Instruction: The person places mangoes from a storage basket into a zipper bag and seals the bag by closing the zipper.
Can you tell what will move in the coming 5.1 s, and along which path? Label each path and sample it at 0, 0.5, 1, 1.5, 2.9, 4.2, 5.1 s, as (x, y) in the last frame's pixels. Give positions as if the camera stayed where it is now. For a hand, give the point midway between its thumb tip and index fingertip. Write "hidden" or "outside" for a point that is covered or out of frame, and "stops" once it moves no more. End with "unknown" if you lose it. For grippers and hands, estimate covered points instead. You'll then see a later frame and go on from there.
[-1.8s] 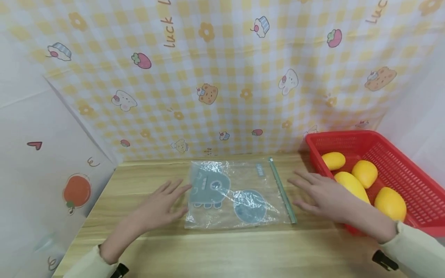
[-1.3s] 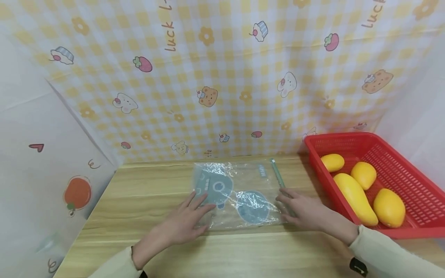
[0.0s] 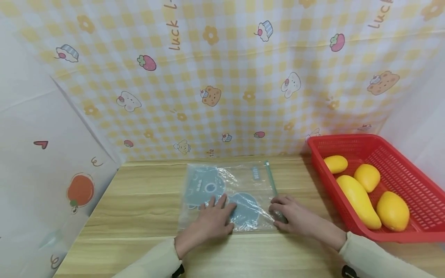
clear zipper bag with blue print: (230, 197) (222, 199) (221, 200) stops
left hand: (233, 216) (247, 216) (246, 219) (251, 215) (266, 210) (262, 217) (260, 213)
right hand: (270, 219) (263, 222) (266, 215) (267, 197) (267, 198) (266, 199) (265, 204)

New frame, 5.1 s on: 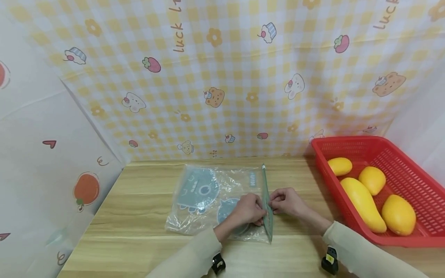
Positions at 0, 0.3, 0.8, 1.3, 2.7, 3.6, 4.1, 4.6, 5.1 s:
clear zipper bag with blue print: (220, 202) (220, 201) (219, 201) (218, 201) (223, 192) (221, 196) (220, 201) stops
left hand: (263, 214) (259, 214) (262, 213) (258, 214) (215, 190) (223, 186) (224, 191) (221, 192) (220, 193)
right hand: (268, 205) (267, 205) (266, 205) (266, 205) (271, 208) (266, 212) (267, 204) (274, 198) (288, 193)

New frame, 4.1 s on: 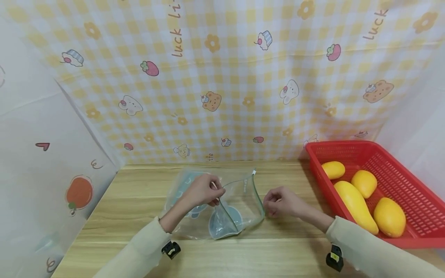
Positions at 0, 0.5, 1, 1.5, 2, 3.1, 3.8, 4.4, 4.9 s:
right hand: (263, 207) (270, 201) (283, 195) (297, 190) (309, 185) (343, 178) (341, 192) stops

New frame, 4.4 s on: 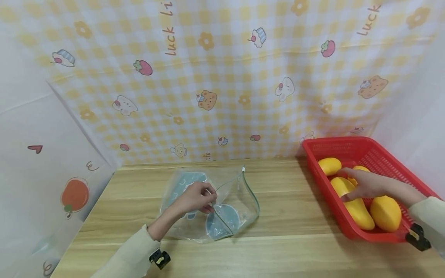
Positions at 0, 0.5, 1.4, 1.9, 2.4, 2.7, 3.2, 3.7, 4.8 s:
long yellow mango: (353, 202) (352, 202) (352, 203) (351, 200) (351, 197) (355, 194) (360, 188) (361, 181) (353, 168)
right hand: (338, 189) (337, 190) (333, 192) (333, 190) (335, 186) (339, 182) (346, 175) (348, 168) (345, 152)

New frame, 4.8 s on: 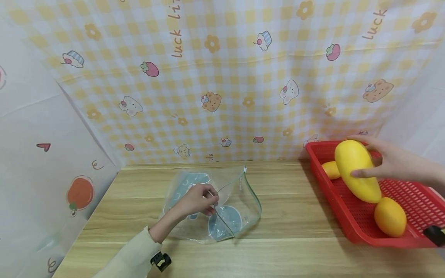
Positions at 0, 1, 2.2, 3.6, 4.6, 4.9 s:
long yellow mango: (357, 171) (341, 165) (325, 166) (305, 181) (290, 187) (288, 189)
right hand: (349, 154) (337, 150) (323, 150) (301, 165) (285, 174) (282, 174)

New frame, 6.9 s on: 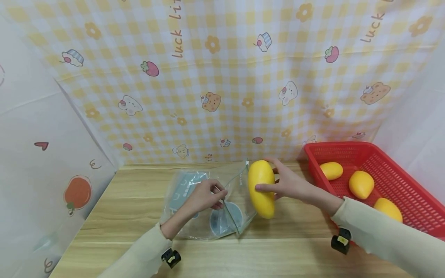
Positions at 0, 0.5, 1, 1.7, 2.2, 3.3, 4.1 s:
clear zipper bag with blue print: (214, 202) (215, 201) (215, 201) (206, 204) (205, 204) (206, 201) (197, 201)
long yellow mango: (261, 188) (257, 187) (253, 189) (237, 198) (237, 198) (235, 192) (224, 195)
left hand: (224, 195) (225, 194) (227, 192) (223, 187) (221, 184) (219, 176) (212, 177)
right hand: (259, 173) (253, 174) (249, 176) (254, 173) (266, 173) (277, 175) (302, 164)

